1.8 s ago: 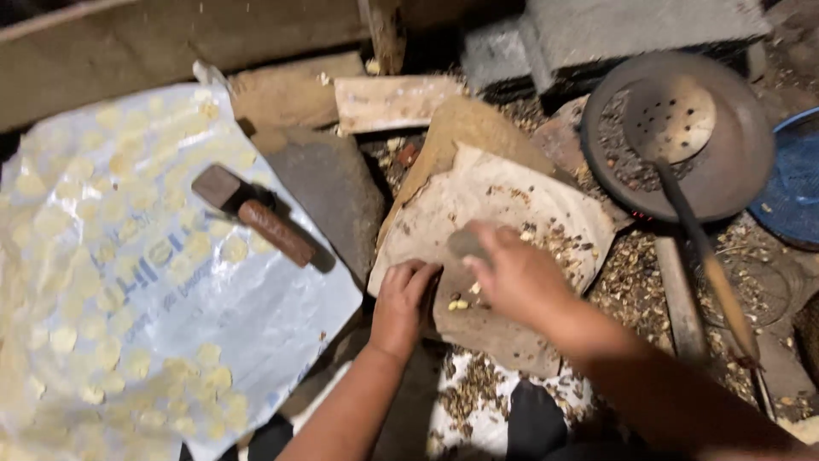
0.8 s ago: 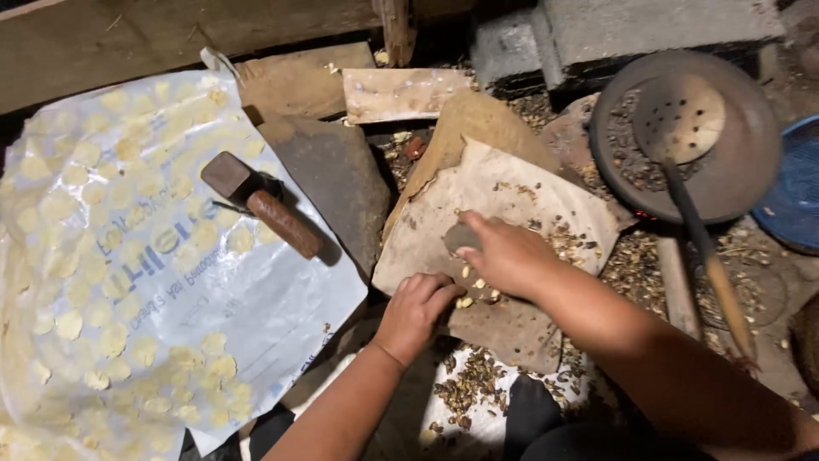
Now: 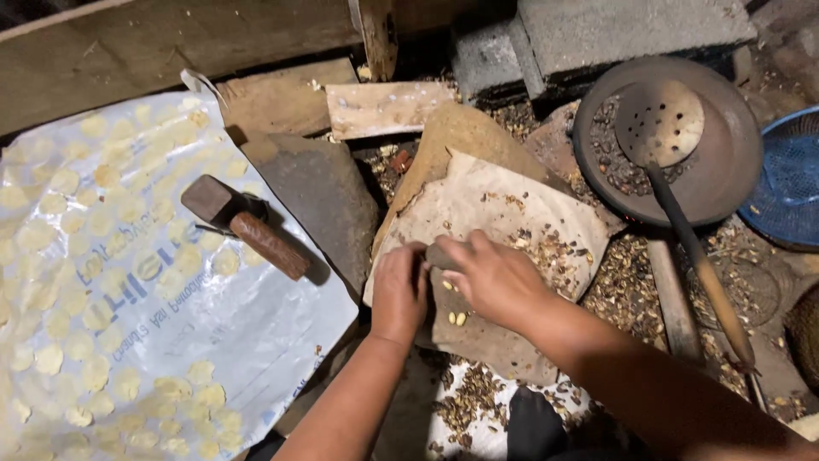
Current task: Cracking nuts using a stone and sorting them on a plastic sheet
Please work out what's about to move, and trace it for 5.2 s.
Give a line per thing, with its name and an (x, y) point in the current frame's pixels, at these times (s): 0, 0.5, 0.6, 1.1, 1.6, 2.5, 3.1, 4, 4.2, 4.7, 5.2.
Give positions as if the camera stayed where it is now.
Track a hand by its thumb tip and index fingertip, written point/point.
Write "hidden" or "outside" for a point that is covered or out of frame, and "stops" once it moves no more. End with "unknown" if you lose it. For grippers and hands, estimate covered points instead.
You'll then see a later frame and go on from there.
round grey stone: (444, 255) (459, 256) (461, 261) (527, 225) stops
handful of pale nut kernels: hidden hidden hidden (458, 302) (458, 302) (455, 299) (469, 293) (451, 292) (442, 286) (407, 278) (4, 396)
left hand: (430, 265)/(426, 249) (441, 272)/(436, 265) (437, 272)/(434, 263) (444, 271)/(435, 261) (405, 275)/(397, 273) (397, 279)/(389, 278) (385, 269)/(395, 263) (446, 300)/(439, 293) (441, 294)/(443, 270) (403, 253)/(422, 250) outside
right hand: (451, 270)/(442, 238) (459, 275)/(463, 241) (462, 280)/(459, 245) (480, 285)/(464, 284) (499, 296)/(485, 291) (457, 333)/(444, 335) (474, 297)/(467, 291) (473, 310)/(473, 306) (495, 315)/(494, 304) (547, 268)/(539, 237) (273, 248)/(291, 209)

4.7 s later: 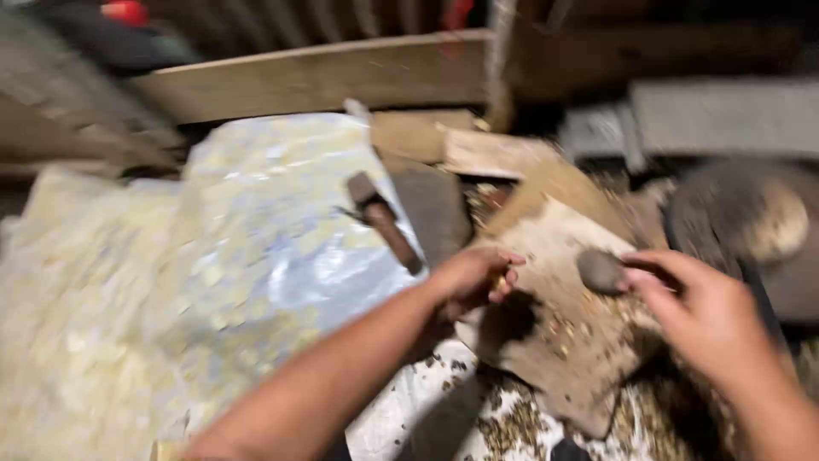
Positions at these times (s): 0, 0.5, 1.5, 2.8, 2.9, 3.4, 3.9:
hammer with wooden handle: (380, 218) (393, 198) (366, 237) (354, 213) (353, 233) (315, 214) (329, 239)
handful of pale nut kernels: (502, 280) (209, 273) (312, 260) hidden hidden (253, 257) (253, 257)
left hand: (505, 259)/(520, 261) (188, 252)/(200, 255) (310, 242)/(320, 226) (282, 246)/(282, 241) (280, 243)/(282, 241) (327, 258)/(315, 233) (271, 245)/(272, 243)
right hand: (638, 284)/(634, 261) (405, 228)/(423, 205) (380, 264)/(400, 245) (371, 245)/(391, 229) (371, 260)/(387, 249) (334, 247)/(334, 221) (351, 270)/(367, 253)

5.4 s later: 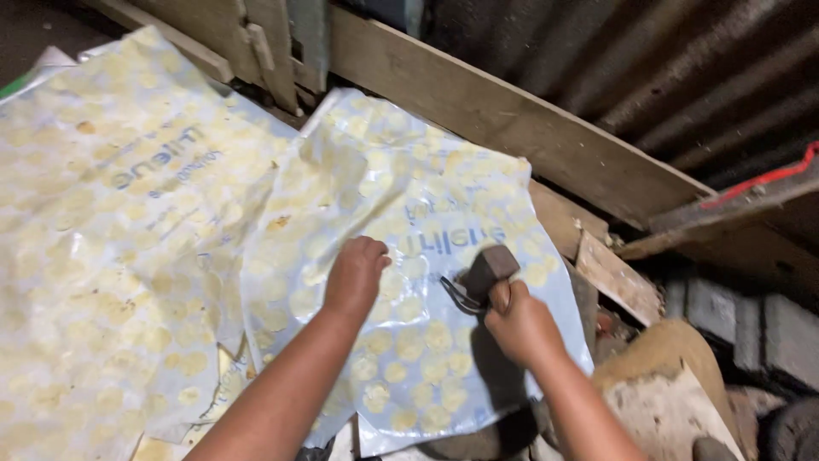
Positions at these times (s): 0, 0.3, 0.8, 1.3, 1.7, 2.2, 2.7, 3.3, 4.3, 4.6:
hammer with wooden handle: (493, 279) (482, 282) (469, 245) (466, 238) (561, 177) (475, 230) (486, 219) (531, 227) (517, 274) (452, 271)
left hand: (390, 261)/(386, 255) (401, 250)/(394, 246) (420, 242)/(420, 221) (394, 256)/(392, 249) (439, 246)/(448, 231) (379, 268)/(388, 258) (374, 269)/(384, 260) (417, 276)/(431, 247) (424, 261)/(444, 257) (334, 234)/(319, 210)
right hand: (493, 317)/(509, 305) (482, 316)/(502, 295) (473, 272)/(475, 266) (472, 270)/(488, 247) (523, 217)/(539, 217) (475, 267)/(489, 257) (466, 261)/(491, 243) (501, 273)/(524, 274) (490, 305)/(501, 288) (461, 313)/(474, 289)

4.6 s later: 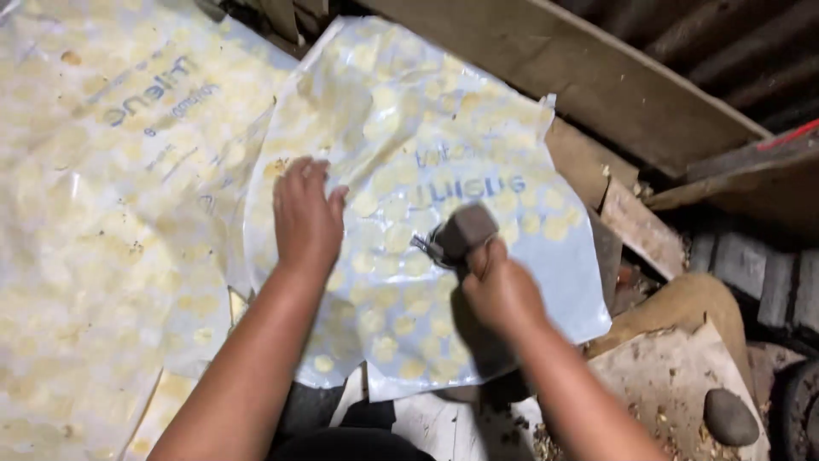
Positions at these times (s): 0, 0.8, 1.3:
hammer with wooden handle: (468, 241) (458, 279) (453, 272)
plastic sheet with flattened nut chips: (416, 211) (397, 230) (375, 202)
left hand: (340, 198)/(324, 172) (255, 157)/(249, 178) (207, 114)/(198, 105)
right hand: (476, 286)/(491, 261) (456, 313)/(482, 287) (450, 304)/(474, 281)

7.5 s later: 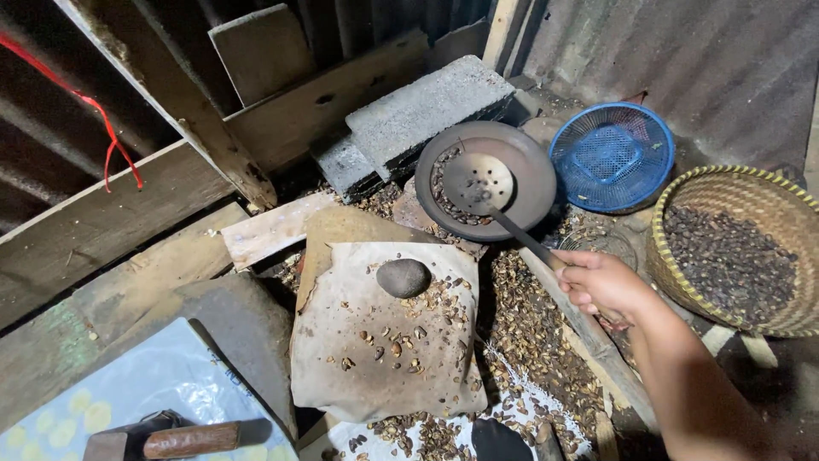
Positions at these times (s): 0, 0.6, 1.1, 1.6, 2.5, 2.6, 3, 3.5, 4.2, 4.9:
round grey stone: (403, 278) (403, 278) (403, 278) (403, 278) (403, 278) (403, 278) (403, 278) (420, 277) (397, 282) (391, 296)
slotted metal ladle: (500, 219) (508, 202) (504, 209) (509, 212) (465, 220) (442, 236) (491, 190) (484, 185) stops
handful of dark roasted nuts: hidden hidden hidden hidden (426, 203) (398, 229) (334, 338) (386, 316) (366, 310) (366, 310)
right hand: (565, 270)/(560, 252) (574, 260)/(567, 241) (565, 267)/(562, 246) (567, 269)/(565, 250) (569, 315)/(555, 280) (579, 346)/(562, 305) (527, 236)/(540, 229) (423, 290)/(414, 268) (392, 296)/(393, 275) (395, 308)/(393, 284)

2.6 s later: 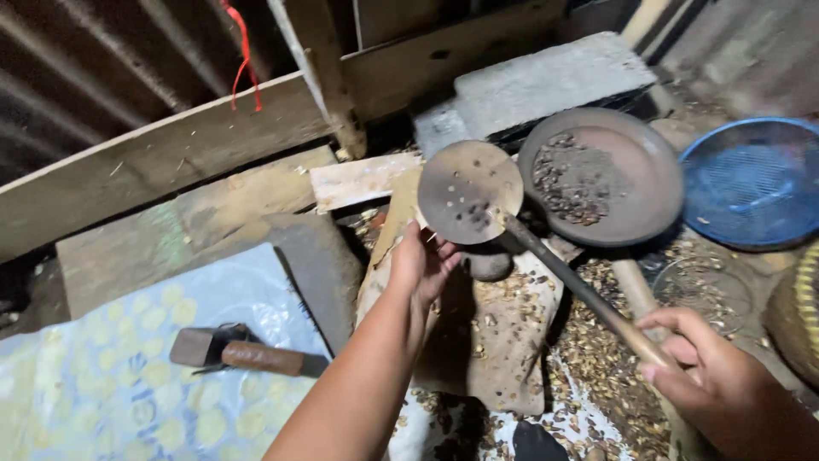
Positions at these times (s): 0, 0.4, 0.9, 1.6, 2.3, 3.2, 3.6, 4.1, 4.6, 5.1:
round grey stone: (488, 262) (488, 262) (489, 268) (462, 267) (453, 279) (434, 289) (467, 254) (472, 268) (434, 291) (439, 288)
slotted metal ladle: (516, 228) (580, 190) (574, 183) stops
handful of dark roasted nuts: (475, 213) (386, 306) (440, 297) (423, 286) stops
left hand: (412, 221)/(439, 223) (388, 283)/(398, 274) (450, 300)/(453, 289) (430, 289)/(427, 281) (425, 296)/(416, 279) (418, 290)/(416, 281) (420, 293)/(417, 283) (427, 292)/(423, 283) (417, 296)/(415, 287) (426, 298)/(419, 292)
right hand: (654, 383)/(642, 333) (619, 250)/(634, 244) (489, 282)/(482, 256) (454, 280)/(457, 257) (453, 291)/(454, 267) (435, 305)/(433, 279) (467, 265)/(463, 239) (471, 279)/(473, 253) (442, 307)/(437, 280) (443, 297)/(438, 274)

